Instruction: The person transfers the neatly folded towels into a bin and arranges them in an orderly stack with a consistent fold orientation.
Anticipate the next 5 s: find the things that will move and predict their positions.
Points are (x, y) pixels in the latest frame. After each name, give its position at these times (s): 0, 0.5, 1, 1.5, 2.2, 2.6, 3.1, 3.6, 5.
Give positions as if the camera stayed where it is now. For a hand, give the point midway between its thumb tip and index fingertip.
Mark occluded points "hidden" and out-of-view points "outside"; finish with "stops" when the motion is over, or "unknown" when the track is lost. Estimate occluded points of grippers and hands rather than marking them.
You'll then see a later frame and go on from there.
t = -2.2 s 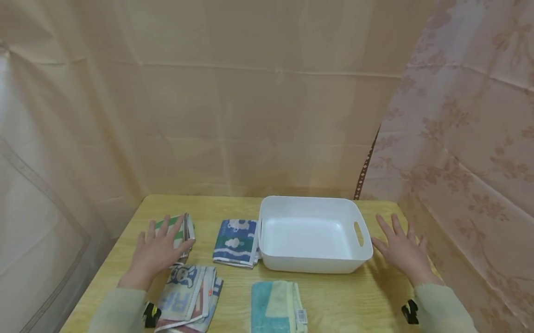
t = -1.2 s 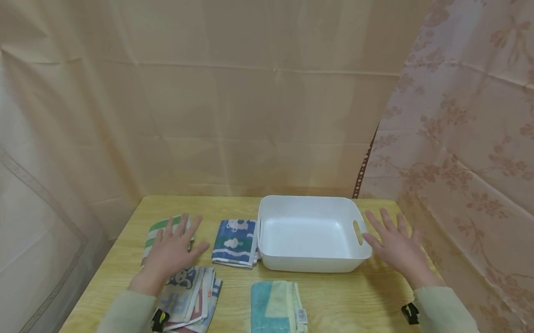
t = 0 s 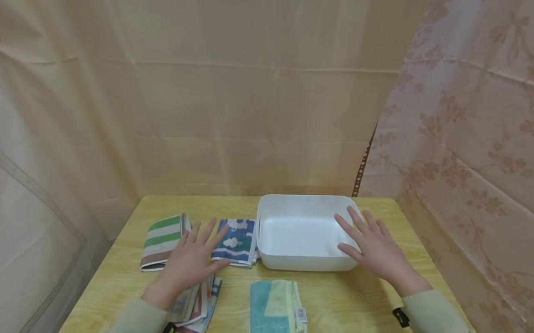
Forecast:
left hand: (229, 243) (242, 253) (248, 262) (252, 271) (257, 282) (260, 288) (264, 295) (265, 301) (266, 299)
right hand: (338, 231) (332, 237) (326, 244) (320, 252) (311, 266) (308, 274) (304, 289) (301, 300) (292, 307)

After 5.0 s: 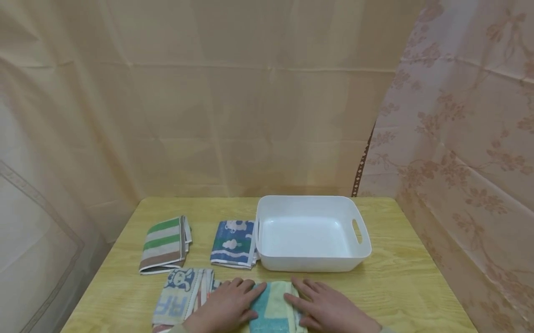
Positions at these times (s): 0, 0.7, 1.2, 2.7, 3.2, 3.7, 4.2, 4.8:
right hand: (291, 309) (289, 311) (290, 312) (289, 311) (288, 302) (289, 297) stops

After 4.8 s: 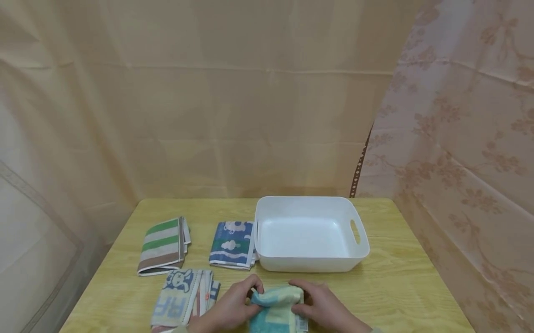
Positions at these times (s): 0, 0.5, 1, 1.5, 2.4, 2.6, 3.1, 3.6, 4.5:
teal and yellow towel: (277, 309) (278, 307) (279, 306) (280, 303) (283, 298) (284, 297) (285, 291) (285, 286) (288, 269)
left hand: (265, 299) (266, 295) (266, 292) (266, 285) (268, 273) (269, 272) (270, 275) (271, 272) (273, 256)
right hand: (289, 295) (292, 295) (291, 297) (292, 291) (296, 282) (297, 281) (298, 277) (300, 269) (304, 251)

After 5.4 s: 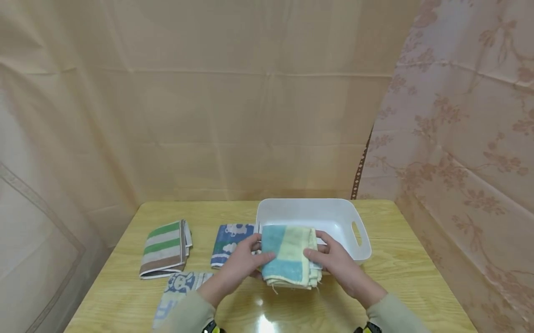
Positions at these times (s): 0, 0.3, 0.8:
teal and yellow towel: (290, 255) (293, 246) (293, 236)
left hand: (275, 244) (277, 236) (279, 227)
right hand: (307, 239) (310, 231) (310, 222)

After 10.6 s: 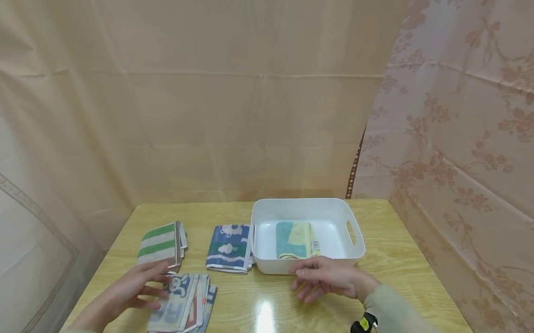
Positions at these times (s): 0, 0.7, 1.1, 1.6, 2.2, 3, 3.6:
cartoon towel with blue letters: (182, 303) (182, 303) (185, 305) (195, 305) (209, 306) (219, 305) (225, 306)
left hand: (170, 264) (164, 285) (171, 287) (180, 292) (194, 294) (207, 291) (212, 290)
right hand: (294, 274) (291, 282) (288, 285) (282, 291) (276, 294) (268, 296) (266, 296)

